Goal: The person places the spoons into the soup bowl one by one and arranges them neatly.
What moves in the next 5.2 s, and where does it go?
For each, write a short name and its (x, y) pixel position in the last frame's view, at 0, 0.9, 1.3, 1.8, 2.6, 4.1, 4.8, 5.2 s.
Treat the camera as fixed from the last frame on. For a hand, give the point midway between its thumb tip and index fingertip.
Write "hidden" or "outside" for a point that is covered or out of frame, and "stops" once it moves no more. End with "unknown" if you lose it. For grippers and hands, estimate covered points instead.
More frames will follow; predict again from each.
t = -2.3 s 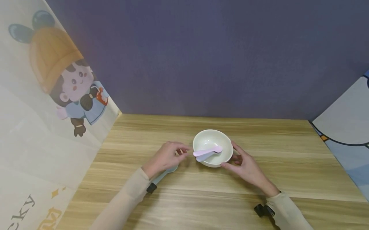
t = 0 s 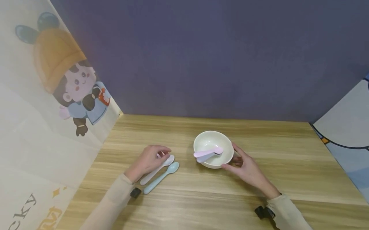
pink plastic spoon: (152, 163) (152, 163) (152, 163) (152, 163) (150, 163) (150, 158) (151, 154) (154, 153)
left hand: (170, 155) (162, 157) (158, 159) (157, 162) (155, 164) (154, 160) (157, 157) (159, 156)

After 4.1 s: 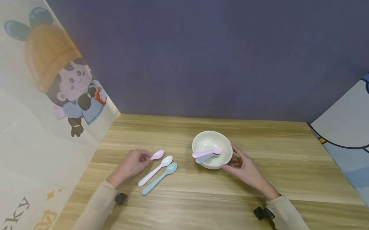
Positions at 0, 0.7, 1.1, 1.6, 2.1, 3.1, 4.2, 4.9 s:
pink plastic spoon: (149, 160) (151, 157) (153, 156) (155, 155) (156, 153) (161, 153) (167, 152) (170, 150)
left hand: (152, 161) (155, 158) (157, 157) (159, 156) (160, 155) (166, 155) (172, 152) (176, 151)

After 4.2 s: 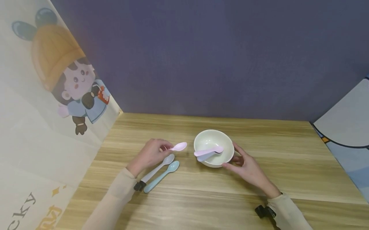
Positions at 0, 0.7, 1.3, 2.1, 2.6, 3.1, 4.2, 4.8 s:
pink plastic spoon: (169, 150) (172, 148) (175, 148) (179, 147) (182, 147) (186, 146) (196, 146) (203, 145)
left hand: (174, 151) (178, 150) (181, 149) (184, 149) (187, 148) (192, 147) (202, 146) (209, 147)

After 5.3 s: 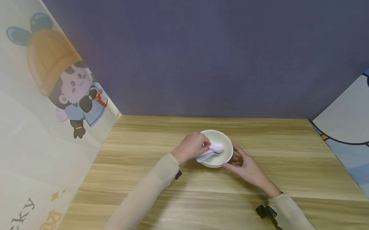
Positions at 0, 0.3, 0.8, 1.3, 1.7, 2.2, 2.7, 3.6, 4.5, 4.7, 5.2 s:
left hand: (212, 149) (214, 149) (213, 150) (213, 150) (213, 150) (210, 149) (200, 147) (184, 151) (178, 153) (175, 155) (169, 162)

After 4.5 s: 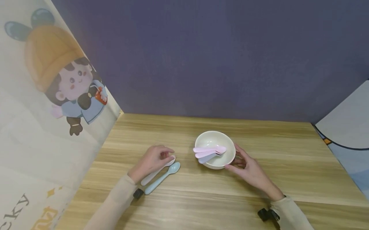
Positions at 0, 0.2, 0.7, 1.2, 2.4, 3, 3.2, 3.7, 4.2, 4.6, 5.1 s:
white plastic spoon: (159, 171) (159, 171) (159, 171) (159, 170) (158, 166) (160, 163) (162, 161) (165, 157) (164, 155) (162, 151) (170, 147)
left hand: (175, 157) (172, 158) (166, 165) (164, 169) (162, 168) (164, 165) (165, 163) (168, 159) (166, 156) (166, 151) (174, 148)

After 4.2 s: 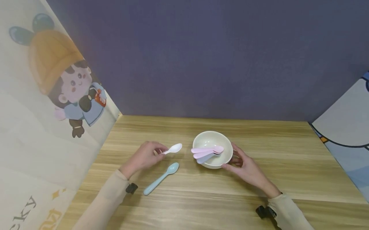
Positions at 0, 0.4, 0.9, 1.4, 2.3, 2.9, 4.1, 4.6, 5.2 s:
white plastic spoon: (165, 153) (164, 149) (171, 144) (177, 142) (187, 142) (195, 141) (203, 143) (205, 143) (207, 144)
left hand: (167, 154) (166, 149) (174, 145) (181, 143) (191, 143) (198, 142) (206, 144) stops

